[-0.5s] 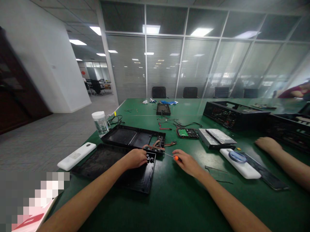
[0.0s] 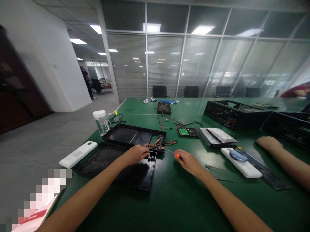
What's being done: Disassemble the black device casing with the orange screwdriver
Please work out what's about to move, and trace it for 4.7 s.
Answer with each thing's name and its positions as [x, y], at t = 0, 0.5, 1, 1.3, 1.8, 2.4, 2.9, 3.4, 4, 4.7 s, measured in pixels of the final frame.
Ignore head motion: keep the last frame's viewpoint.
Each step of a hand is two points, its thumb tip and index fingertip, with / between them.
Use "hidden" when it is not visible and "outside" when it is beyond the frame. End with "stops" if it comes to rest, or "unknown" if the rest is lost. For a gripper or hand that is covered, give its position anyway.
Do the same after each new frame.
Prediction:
orange-handled screwdriver: [177, 155] [178, 154] [178, 155] [178, 153] [177, 160] [164, 145] [160, 146] [160, 146] [159, 148] [159, 149]
left hand: [149, 155]/[148, 156] [154, 156]/[155, 159] stops
right hand: [177, 158]/[174, 157] [178, 156]/[178, 158] [178, 157]/[179, 160] [179, 157]/[178, 157] [183, 148]/[183, 153] [163, 143]/[165, 145] [161, 141]/[163, 142] [161, 142]/[161, 142] [159, 143]/[161, 144] [158, 144]/[163, 144]

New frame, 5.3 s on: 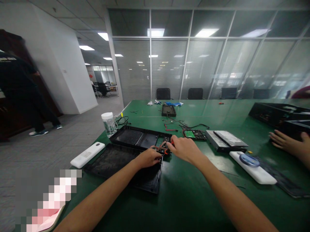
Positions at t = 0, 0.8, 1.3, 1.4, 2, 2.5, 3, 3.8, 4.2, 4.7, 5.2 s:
orange-handled screwdriver: [168, 149] [194, 144] [163, 230] outside [166, 174] [181, 158] [186, 150] [184, 152] [184, 154] [185, 153] [180, 142]
black casing cover with gold circuit strip: [124, 166] [123, 166] [129, 170] [139, 178] [140, 164] [148, 144] stops
black casing tray with ribbon cables: [140, 139] [140, 139] [141, 140] [141, 141] [144, 144] [131, 174] [132, 172] [130, 169] stops
left hand: [159, 162]/[160, 162] [157, 171]/[158, 170] [146, 149]/[146, 146] [145, 151]/[144, 149] [147, 161]/[147, 155] [133, 204]/[133, 201] [143, 176]/[144, 169] [158, 158]/[160, 159] [165, 160]/[166, 162] stops
right hand: [167, 144]/[173, 145] [196, 147]/[193, 148] [168, 216]/[156, 196] [175, 222]/[167, 206] [171, 175]/[170, 171] [184, 161]/[177, 153] [186, 153]/[189, 157] [180, 155]/[183, 160] [181, 156]/[185, 160] [182, 155]/[184, 158] [185, 151]/[184, 146]

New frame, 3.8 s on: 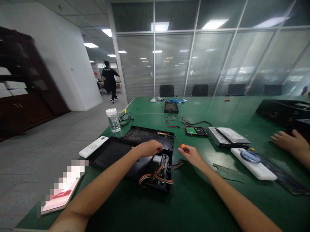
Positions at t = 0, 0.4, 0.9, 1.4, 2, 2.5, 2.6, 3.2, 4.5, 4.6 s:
orange-handled screwdriver: [183, 147] [183, 148] [184, 147] [180, 137] [183, 150] [178, 152] [178, 152] [178, 152] [170, 143] [170, 144]
left hand: [158, 152]/[160, 153] [164, 154]/[165, 156] [163, 155]/[164, 157] stops
right hand: [179, 149]/[182, 154] [180, 150]/[183, 154] [181, 149]/[183, 152] [184, 145]/[183, 141] [188, 144]/[189, 148] [184, 147]/[184, 150] [184, 147]/[185, 150] [184, 147]/[185, 150] [169, 136]/[172, 136] [169, 137]/[171, 139]

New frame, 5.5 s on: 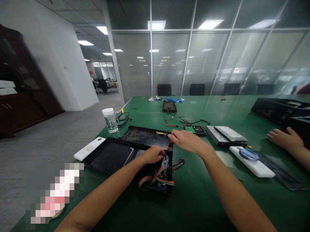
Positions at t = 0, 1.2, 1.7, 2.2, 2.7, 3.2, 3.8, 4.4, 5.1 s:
orange-handled screwdriver: [170, 144] [191, 126] [185, 198] [185, 231] [176, 180] [176, 158] [189, 151] stops
black casing cover with gold circuit strip: [147, 137] [147, 137] [147, 137] [147, 139] [146, 131] [135, 162] stops
black casing tray with ribbon cables: [130, 162] [129, 161] [131, 163] [140, 173] [144, 157] [141, 135] stops
left hand: [163, 157]/[165, 158] [160, 152]/[162, 152] [150, 148]/[149, 147] [147, 151]/[149, 148] [145, 144]/[148, 141] [132, 183]/[136, 182] [154, 175]/[154, 165] [165, 162]/[164, 162] [165, 158]/[166, 159]
right hand: [170, 136]/[174, 139] [203, 127]/[196, 131] [176, 194]/[174, 190] [189, 223]/[183, 213] [176, 180]/[176, 175] [177, 157]/[171, 147] [184, 150]/[181, 144] [183, 151]/[180, 142] [183, 152]/[179, 144]

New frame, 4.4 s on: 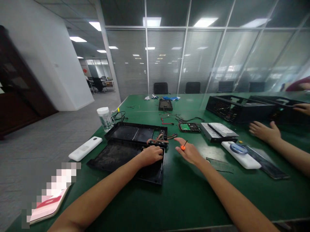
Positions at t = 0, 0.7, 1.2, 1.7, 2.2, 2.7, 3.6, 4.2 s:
orange-handled screwdriver: [183, 148] [184, 148] [184, 146] [178, 137] [177, 148] [178, 148] [174, 148] [170, 148]
left hand: [160, 159]/[160, 159] [160, 155]/[161, 156] [159, 154]/[161, 156] [159, 151]/[160, 151] [162, 153]/[162, 155] [162, 155]/[161, 156] [160, 155]/[163, 151] [160, 155]/[163, 153]
right hand: [177, 148]/[174, 139] [177, 149]/[173, 142] [177, 146]/[176, 145] [181, 145]/[181, 139] [186, 139]/[185, 143] [186, 139]/[185, 143] [182, 142]/[181, 144] [172, 142]/[175, 144]

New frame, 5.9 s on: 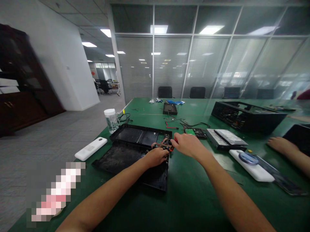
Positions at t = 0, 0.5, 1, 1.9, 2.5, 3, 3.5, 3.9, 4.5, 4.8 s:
orange-handled screwdriver: [172, 147] [171, 148] [187, 151] [175, 221] [170, 169] [184, 151] [182, 150] [178, 153] stops
black casing cover with gold circuit strip: [133, 164] [132, 164] [132, 164] [142, 179] [144, 162] [150, 142] [150, 138] stops
black casing tray with ribbon cables: [141, 136] [141, 136] [141, 136] [141, 137] [150, 140] [140, 177] [134, 165] [133, 161] stops
left hand: [165, 159]/[167, 157] [165, 160]/[167, 157] [166, 159]/[168, 157] [146, 150]/[149, 147] [155, 157]/[155, 154] [141, 206]/[142, 208] [141, 191]/[142, 185] [149, 152]/[149, 154] [146, 150]/[146, 152] [155, 149]/[157, 150]
right hand: [171, 140]/[177, 141] [170, 142]/[174, 143] [196, 145]/[192, 148] [183, 216]/[176, 208] [174, 173]/[172, 170] [184, 154]/[181, 149] [179, 152]/[180, 158] [175, 156]/[178, 164] stops

